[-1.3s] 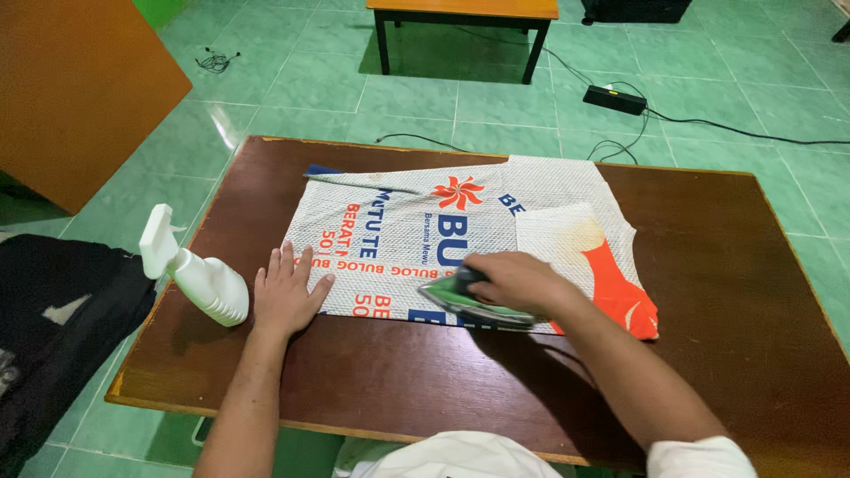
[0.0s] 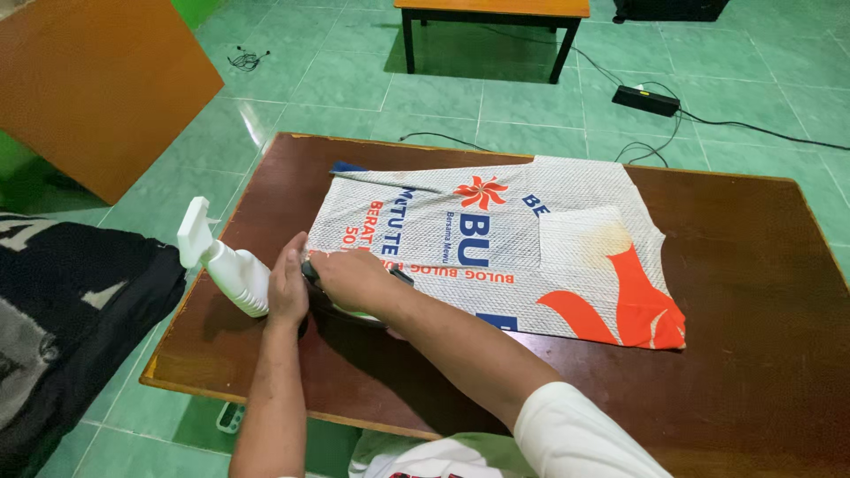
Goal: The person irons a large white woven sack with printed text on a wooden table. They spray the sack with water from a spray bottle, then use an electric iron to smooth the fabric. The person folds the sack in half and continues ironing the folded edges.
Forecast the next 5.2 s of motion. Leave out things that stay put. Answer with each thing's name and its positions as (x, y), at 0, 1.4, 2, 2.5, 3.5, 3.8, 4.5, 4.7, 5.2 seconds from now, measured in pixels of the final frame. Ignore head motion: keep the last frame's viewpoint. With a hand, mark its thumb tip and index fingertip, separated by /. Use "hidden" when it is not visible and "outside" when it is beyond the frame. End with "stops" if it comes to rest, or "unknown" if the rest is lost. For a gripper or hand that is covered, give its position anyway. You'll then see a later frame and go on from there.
green and black electric iron: (356, 295) (555, 328) (632, 306) (639, 296) (637, 264) (631, 273) (530, 315) (529, 314) (565, 334)
left hand: (290, 250)/(302, 235) (441, 288)/(433, 253) (440, 289)/(433, 254) (441, 289)/(433, 254) (441, 288)/(433, 254) (427, 286)/(417, 250) (382, 279)/(362, 243) (407, 291)/(395, 251) (379, 288)/(365, 249)
right hand: (327, 279)/(326, 268) (544, 308)/(553, 292) (638, 281)/(659, 276) (643, 270)/(650, 238) (642, 232)/(652, 213) (631, 248)/(640, 221) (530, 303)/(516, 276) (526, 304)/(514, 276) (567, 330)/(546, 295)

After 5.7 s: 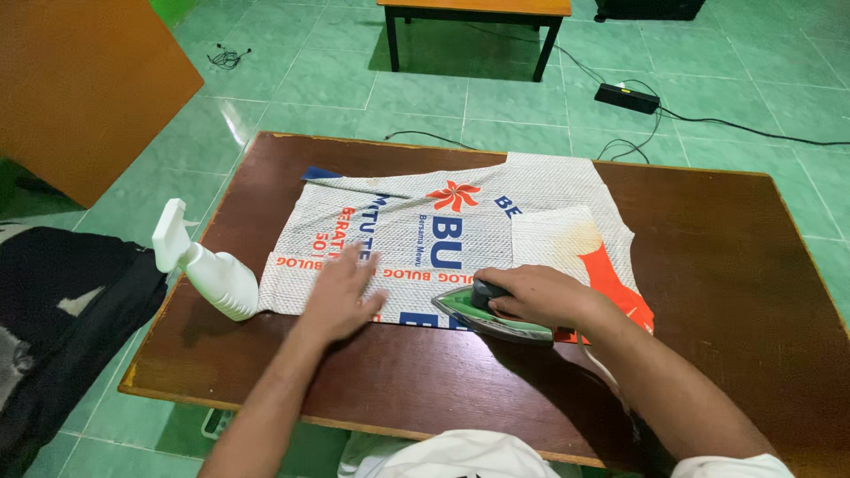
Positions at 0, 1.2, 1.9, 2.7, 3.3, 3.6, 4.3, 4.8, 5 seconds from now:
green and black electric iron: (494, 312) (673, 312) (495, 314) (423, 321) (337, 330) (345, 318) (328, 320) (401, 325) (452, 318)
white printed woven sack: (453, 250) (497, 263) (495, 257) (485, 258) stops
left hand: (384, 293)/(374, 252) (677, 366)/(688, 328) (374, 319)/(364, 276) (306, 300)/(297, 277) (272, 282)/(280, 272) (272, 282)/(281, 270) (258, 282)/(275, 267) (340, 283)/(354, 266) (371, 300)/(371, 274)
right hand: (494, 308)/(477, 281) (674, 295)/(674, 262) (493, 310)/(477, 284) (408, 317)/(410, 302) (310, 326)/(325, 308) (319, 309)/(336, 296) (293, 317)/(308, 302) (379, 317)/(394, 303) (433, 300)/(444, 289)

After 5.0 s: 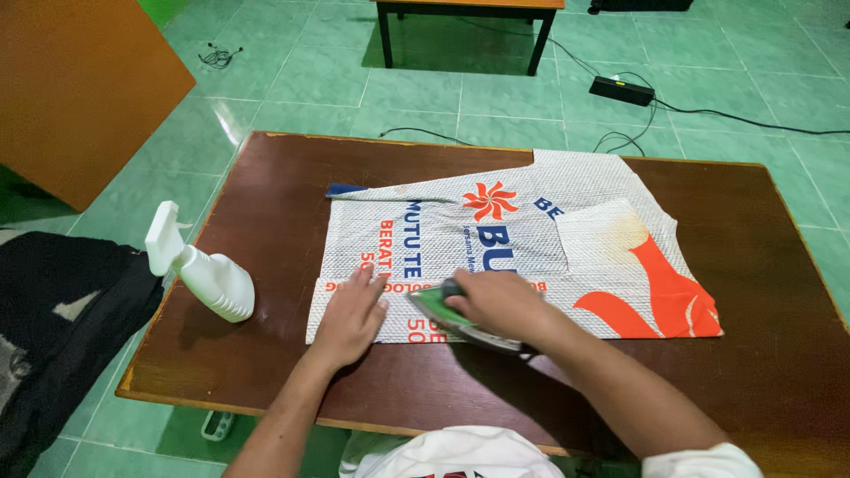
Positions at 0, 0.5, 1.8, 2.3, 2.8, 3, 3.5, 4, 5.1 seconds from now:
green and black electric iron: (470, 319) (563, 326) (627, 260) (647, 259) (648, 269) (650, 258) (712, 278) (815, 268) (778, 300)
white printed woven sack: (502, 256) (502, 256) (502, 256) (502, 256) (502, 256) (502, 256) (495, 269) (494, 270) (483, 276)
left hand: (384, 303)/(382, 276) (399, 317)/(386, 279) (472, 335)/(474, 293) (465, 344)/(469, 299) (464, 343)/(468, 298) (465, 344)/(468, 298) (448, 371)/(454, 321) (428, 293)/(421, 259) (397, 286)/(385, 253)
right hand: (450, 301)/(460, 289) (551, 297)/(568, 292) (625, 220)/(649, 220) (648, 221)/(672, 221) (649, 231)/(673, 231) (651, 222)/(675, 222) (719, 239)/(743, 245) (835, 290)/outside (789, 329)/(819, 322)

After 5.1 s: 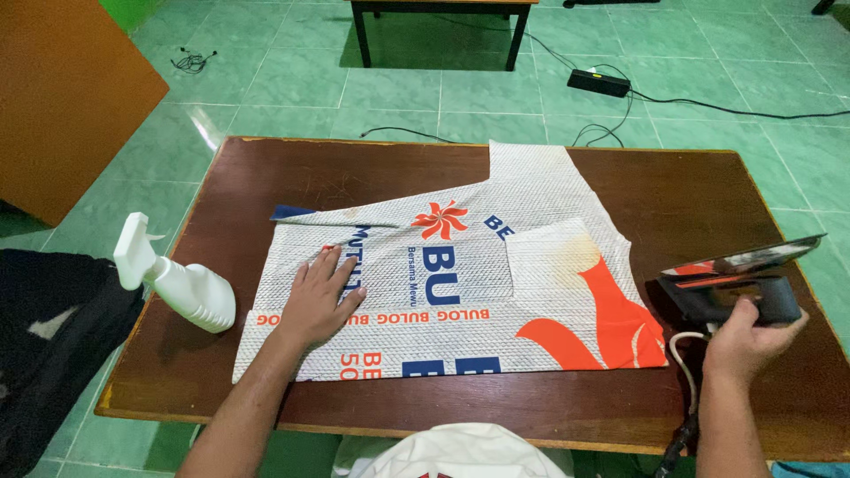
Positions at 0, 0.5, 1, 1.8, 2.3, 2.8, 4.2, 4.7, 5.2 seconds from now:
white printed woven sack: (448, 276) (444, 281) (443, 282) (445, 286) (441, 296) (442, 317) stops
left hand: (363, 291)/(351, 259) (335, 234)/(340, 216) (329, 226)/(330, 214) (290, 202)/(290, 200) (262, 225)/(264, 223) (288, 281)/(286, 290) (297, 286)/(293, 284) (280, 263)/(275, 259) (304, 304)/(291, 287)
right hand: (744, 309)/(772, 301) (609, 247)/(607, 228) (550, 195)/(549, 186) (535, 204)/(535, 187) (553, 204)/(546, 169) (554, 312)/(563, 279) (571, 249)/(572, 245) (577, 239)/(577, 235) (531, 324)/(543, 281)

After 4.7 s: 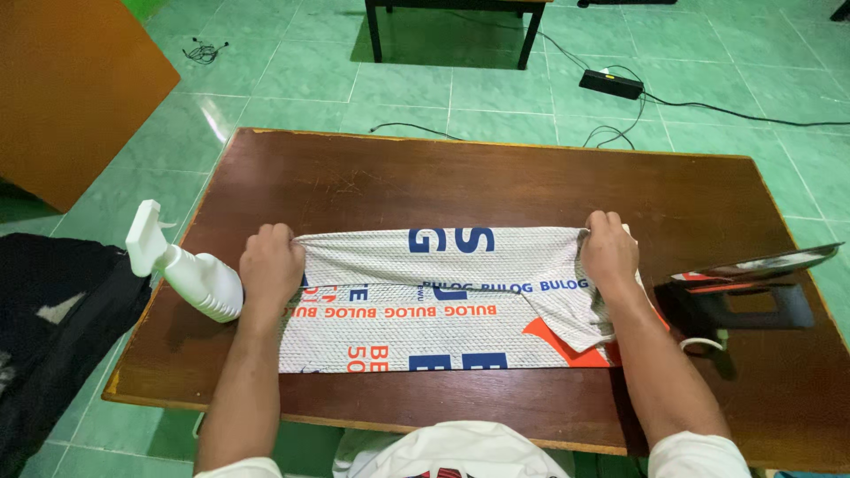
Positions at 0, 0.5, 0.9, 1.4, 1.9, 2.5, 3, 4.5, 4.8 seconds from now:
white printed woven sack: (456, 299) (456, 298) (469, 290) (472, 289) (470, 286) (469, 286) (445, 283) (432, 280) (427, 277)
left hand: (293, 244)/(288, 240) (315, 285)/(304, 268) (330, 282)/(329, 266) (321, 271)/(318, 270) (300, 237)/(287, 241) (342, 250)/(330, 234) (331, 238)/(315, 213) (560, 342)/(559, 322) (557, 307)/(554, 306)
right hand: (590, 232)/(590, 228) (540, 314)/(554, 272) (553, 304)/(567, 260) (555, 304)/(568, 260) (489, 292)/(488, 260) (488, 280)/(492, 250) (576, 228)/(572, 212) (607, 271)/(601, 255) (587, 315)/(593, 285)

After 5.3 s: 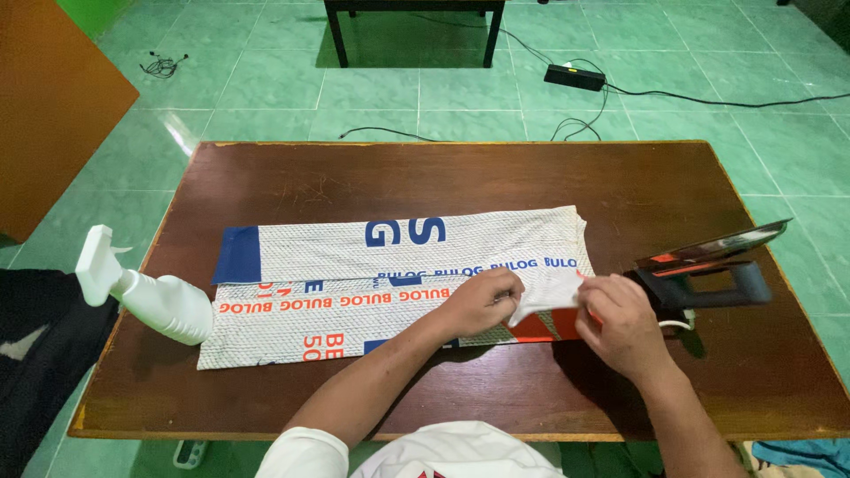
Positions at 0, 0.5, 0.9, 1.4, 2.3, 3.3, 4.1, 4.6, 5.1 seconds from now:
green and black electric iron: (707, 270) (707, 270) (707, 270) (707, 270) (708, 249) (538, 250) (527, 251) (434, 256) (456, 258)
white printed woven sack: (402, 285) (402, 287) (402, 288) (414, 282) (426, 284) (462, 281) stops
left hand: (512, 301)/(516, 301) (525, 348)/(523, 331) (510, 318)/(507, 317) (451, 260)/(431, 221) (502, 292)/(491, 246) (332, 262)/(297, 231) (319, 266)/(289, 239) (284, 265)/(263, 247) (284, 267)/(270, 248)
right hand: (581, 309)/(585, 302) (561, 292)/(562, 268) (555, 292)/(560, 261) (526, 234)/(552, 205) (735, 254)/(741, 255) (522, 218)/(544, 216) (508, 231)/(527, 222) (414, 253)/(423, 236) (436, 251)/(451, 237)

